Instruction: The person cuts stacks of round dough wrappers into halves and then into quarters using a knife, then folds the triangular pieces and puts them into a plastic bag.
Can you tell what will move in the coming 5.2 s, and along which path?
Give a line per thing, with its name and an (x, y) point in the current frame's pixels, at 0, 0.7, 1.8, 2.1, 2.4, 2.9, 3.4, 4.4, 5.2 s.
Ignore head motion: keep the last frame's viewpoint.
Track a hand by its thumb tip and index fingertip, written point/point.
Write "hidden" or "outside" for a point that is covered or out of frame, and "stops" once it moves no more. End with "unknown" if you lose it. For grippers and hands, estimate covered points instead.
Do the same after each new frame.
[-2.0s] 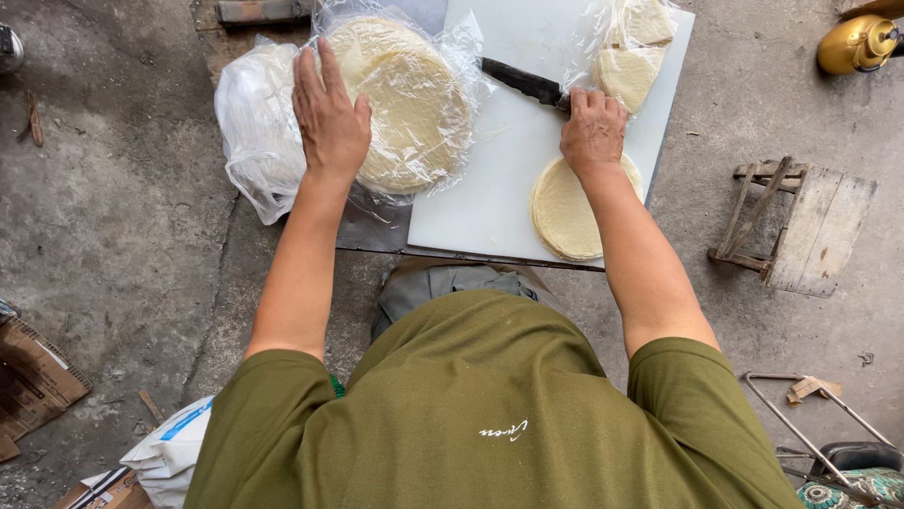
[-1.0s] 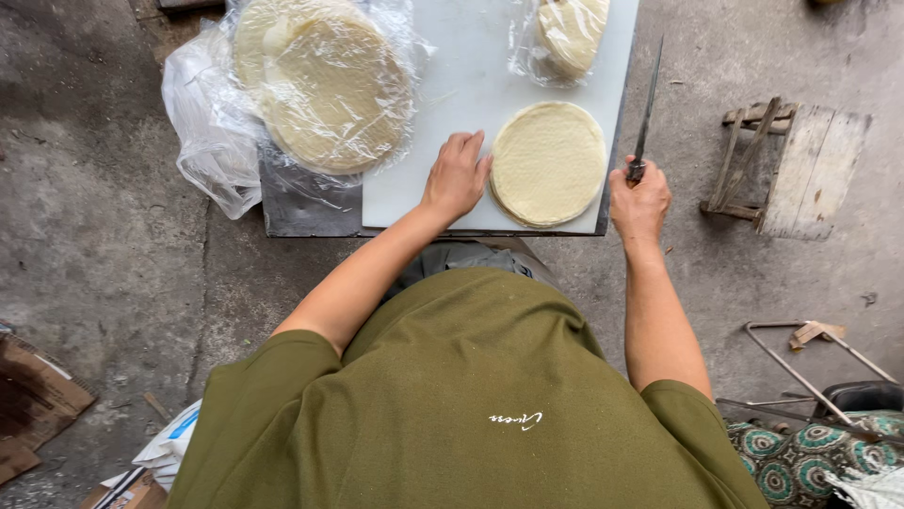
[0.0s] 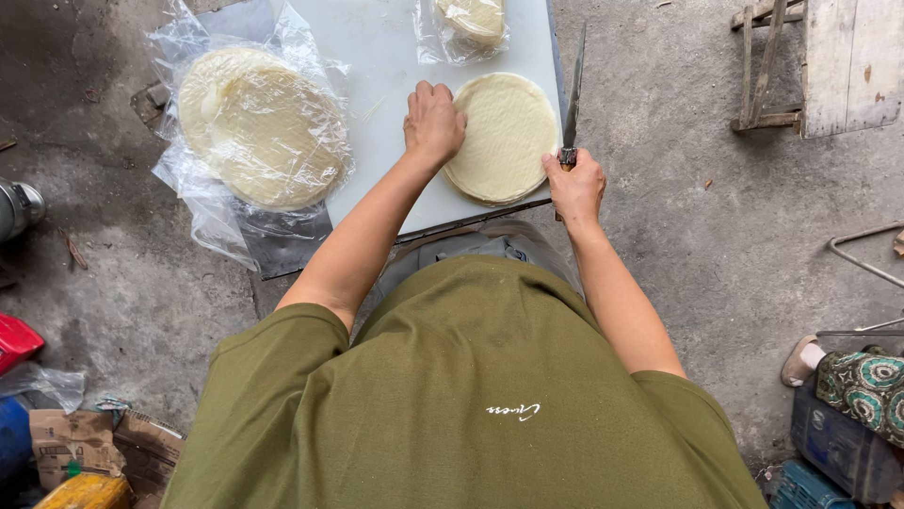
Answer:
knife with dark blade and wooden handle: (572, 119) (590, 123) (440, 152) (436, 146) (437, 148) (437, 145) (439, 146) (445, 155) (452, 170)
stack of pale dough wrappers: (500, 137) (475, 136) (431, 139) stops
left hand: (462, 117)/(447, 99) (425, 137)/(418, 138) (421, 157)/(404, 117) (422, 157)/(405, 105) (424, 157)/(405, 101) (421, 153)/(410, 95) (424, 170)/(430, 105) (428, 175)/(428, 105) (425, 167)/(426, 97)
right hand: (545, 155)/(561, 160) (558, 164)/(571, 159) (456, 195)/(455, 150) (452, 193)/(453, 148) (452, 192)/(453, 148) (448, 187)/(458, 150) (462, 187)/(464, 175) (466, 188)/(471, 182) (474, 204)/(477, 195)

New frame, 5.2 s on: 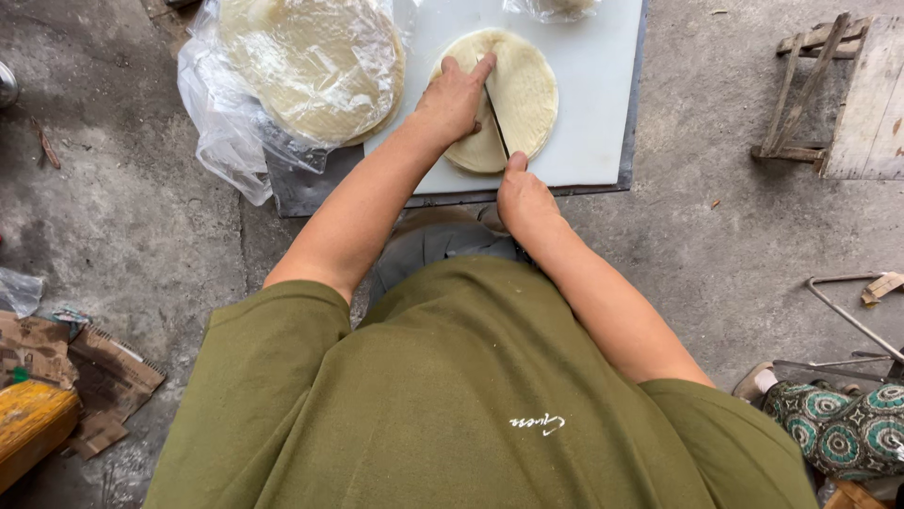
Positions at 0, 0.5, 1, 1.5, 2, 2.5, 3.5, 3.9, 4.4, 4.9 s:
knife with dark blade and wooden handle: (501, 137) (506, 150) (510, 157) (513, 157) (517, 164) (514, 163) (530, 185) (521, 139) (523, 137) (588, 101)
stack of pale dough wrappers: (497, 100) (497, 100) (497, 100) (497, 100) (497, 100) (497, 100) (497, 100) (497, 100) (521, 95) (516, 92)
half-moon stack of dough wrappers: hidden hidden hidden hidden hidden hidden hidden hidden (455, 98) (450, 117)
left hand: (471, 128)/(490, 50) (472, 125)/(489, 46) (482, 144)/(511, 87) (484, 145)/(518, 97) (489, 158)/(520, 97) (483, 158)/(514, 95) (451, 103)/(405, 76) (451, 99)/(420, 84) (437, 92)/(411, 76) (441, 103)/(429, 65)
right hand: (517, 179)/(521, 170) (522, 188)/(527, 183) (523, 187)/(530, 187) (526, 186)/(534, 192) (528, 195)/(538, 180) (525, 198)/(531, 192) (531, 231)/(553, 197) (528, 201)/(534, 152) (529, 200)/(532, 151) (578, 147)/(594, 105)

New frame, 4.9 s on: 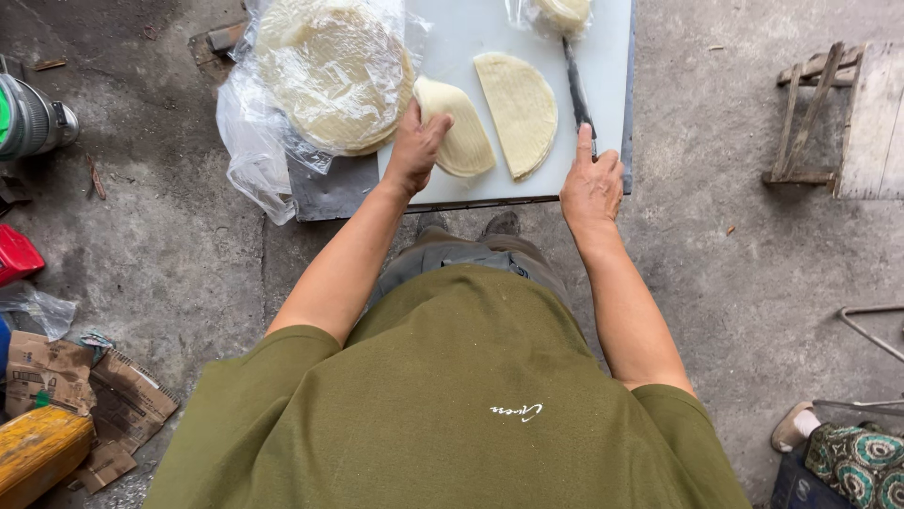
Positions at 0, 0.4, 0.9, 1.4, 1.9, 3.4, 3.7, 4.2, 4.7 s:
stack of pale dough wrappers: (518, 113) (518, 113) (518, 113) (518, 113) (529, 122) (521, 126) (528, 139) (527, 203) (504, 169)
half-moon stack of dough wrappers: (458, 130) (455, 151) (516, 185) (531, 117) (532, 122) hidden hidden hidden hidden
left hand: (450, 116)/(440, 87) (435, 146)/(437, 106) (474, 201)/(468, 190) (531, 170)/(536, 175) (533, 172)/(540, 186) (532, 165)/(504, 95) (514, 168)/(499, 135) (529, 223)/(538, 188) (485, 170)/(484, 159)
right hand: (578, 161)/(589, 121) (503, 173)/(491, 134) (536, 153)/(546, 141) (508, 78)/(510, 60) (499, 82)/(502, 61) (526, 121)/(529, 95) (544, 118)/(555, 95) (593, 155)/(522, 120) (537, 167)/(545, 122)

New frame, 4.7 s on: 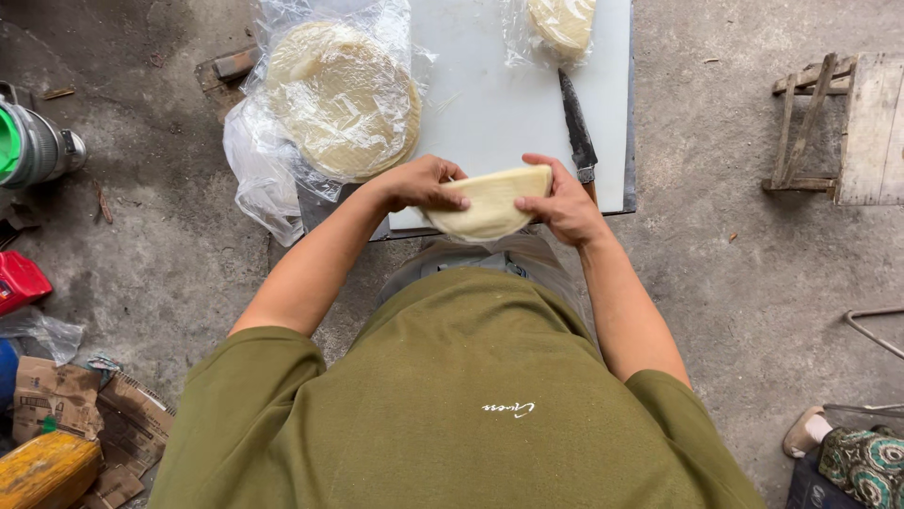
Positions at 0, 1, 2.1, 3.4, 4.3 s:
knife with dark blade and wooden handle: (582, 147) (582, 147) (582, 147) (572, 156) (529, 172)
stack of pale dough wrappers: (487, 202) (511, 166) (503, 171) (480, 159) (480, 159)
left hand: (469, 204)/(468, 192) (491, 148)/(502, 127) (470, 174)/(444, 137) (496, 191)/(489, 165) (499, 177)/(490, 150)
right hand: (518, 200)/(525, 158) (495, 216)/(489, 210) (535, 161)/(552, 127) (574, 197)/(588, 164) (554, 204)/(540, 174)

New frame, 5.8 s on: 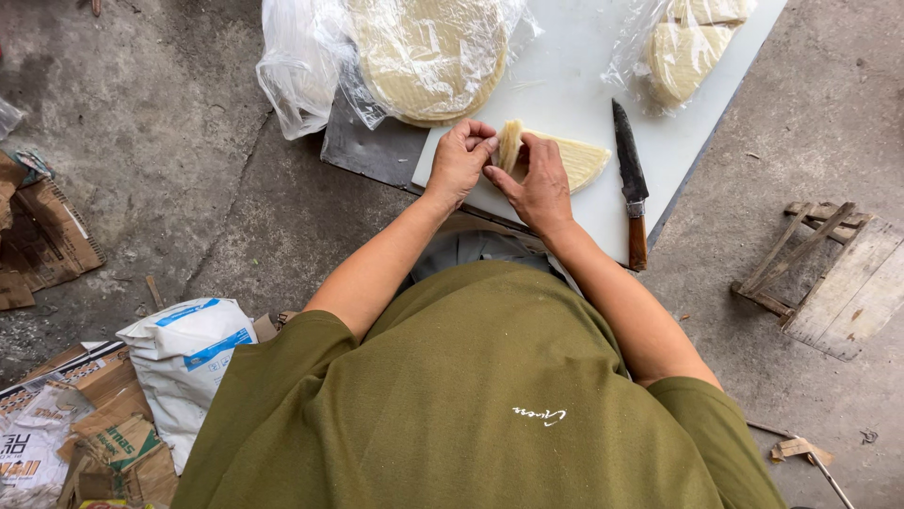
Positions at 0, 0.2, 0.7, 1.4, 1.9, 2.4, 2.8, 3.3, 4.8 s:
stack of pale dough wrappers: (551, 157) (553, 153) (549, 155) (642, 164) (564, 151) (560, 145) (560, 145) (560, 145) (545, 162)
single thin dough wrapper piece: hidden hidden (508, 150) (465, 153) (394, 145) (475, 188) (539, 177) (540, 156) hidden
left hand: (496, 139)/(493, 135) (505, 141)/(501, 134) (503, 136)/(501, 129) (431, 143)/(427, 137) (385, 144)/(376, 129) (475, 178)/(478, 158) (492, 151)/(490, 125) (493, 148)/(477, 132) (501, 152)/(487, 157)
right hand: (491, 171)/(521, 136) (504, 158)/(529, 145) (534, 144)/(541, 154) (644, 163)/(649, 186) (515, 161)/(522, 142) (577, 168)/(606, 125) (586, 188)/(584, 170) (581, 146)/(593, 136) (585, 149)/(599, 135)

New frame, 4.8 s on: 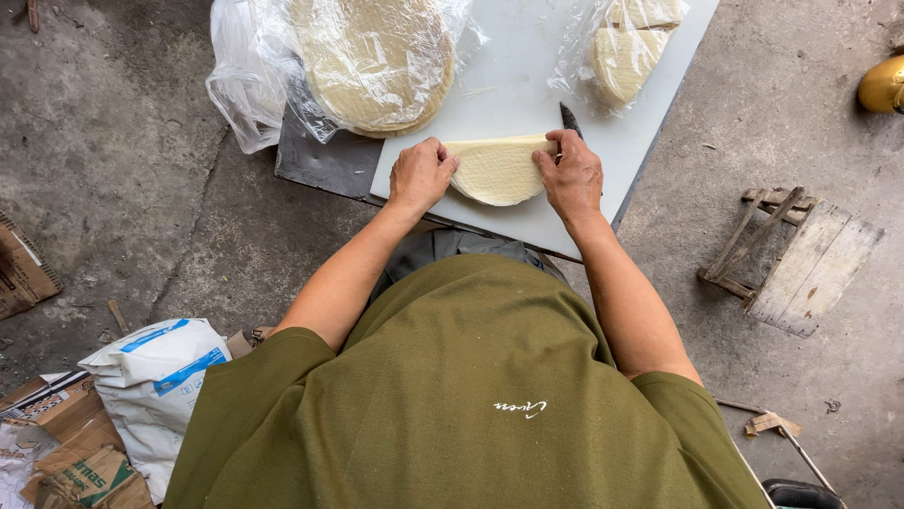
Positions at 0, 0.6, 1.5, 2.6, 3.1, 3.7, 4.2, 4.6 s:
stack of pale dough wrappers: (497, 168) (497, 171) (494, 177) (521, 182) (514, 150) (516, 163) stops
left hand: (458, 158)/(444, 164) (472, 179)/(461, 135) (472, 184)/(477, 153) (506, 148)/(527, 147) (495, 136)/(490, 117) (487, 168)/(493, 114) (485, 153)/(465, 113) (482, 149)/(465, 99)
right hand: (539, 151)/(552, 138) (517, 183)/(516, 124) (515, 184)/(524, 165) (522, 187)/(531, 168) (527, 194)/(528, 184) (530, 203)/(534, 193) (543, 195)/(556, 184) (555, 187)/(568, 189)

